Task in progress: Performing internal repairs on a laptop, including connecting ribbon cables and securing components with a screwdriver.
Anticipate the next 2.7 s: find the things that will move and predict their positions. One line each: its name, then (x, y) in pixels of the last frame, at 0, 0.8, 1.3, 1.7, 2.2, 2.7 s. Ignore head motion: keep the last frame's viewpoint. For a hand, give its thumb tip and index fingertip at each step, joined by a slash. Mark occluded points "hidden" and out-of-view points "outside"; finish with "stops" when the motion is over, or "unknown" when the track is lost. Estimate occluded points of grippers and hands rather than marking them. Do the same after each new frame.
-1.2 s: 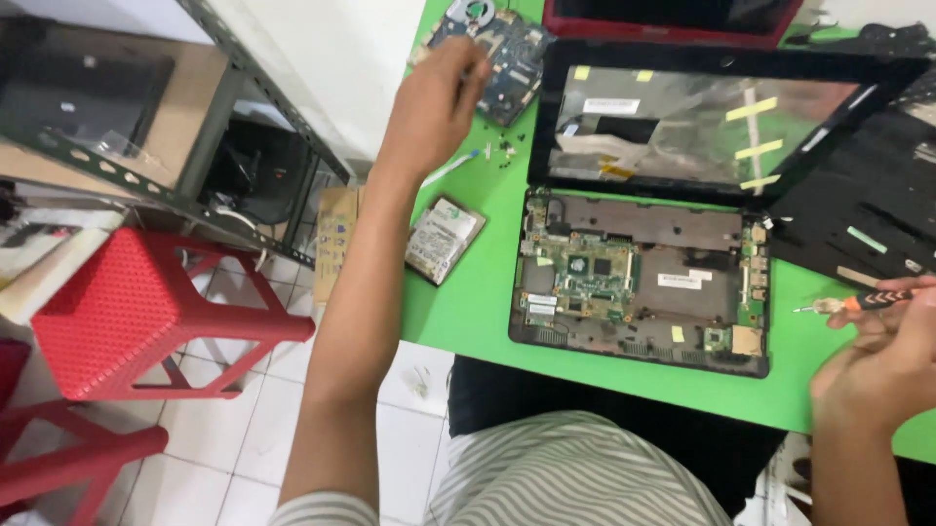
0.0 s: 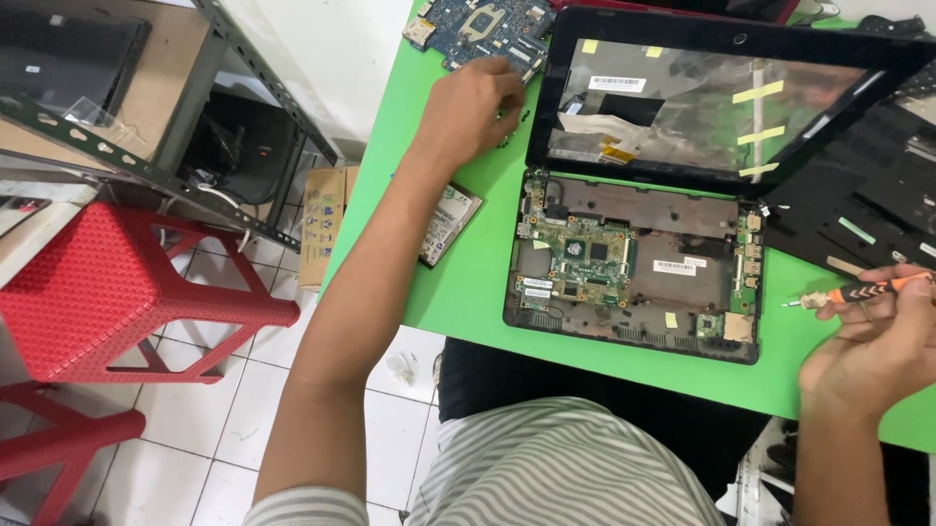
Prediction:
orange and black screwdriver: (858, 292) (862, 291) (865, 289) (848, 272) outside outside
tiny screw: hidden hidden (502, 128) (547, 132) outside outside
left hand: (511, 103)/(515, 107) (499, 98)/(499, 108) (502, 133)/(500, 114) (550, 132)/(544, 119) (912, 315)/(891, 273) outside
right hand: (913, 287)/(894, 278) (908, 285)/(901, 284) (902, 283)/(888, 277) (882, 267)/(870, 273) outside outside

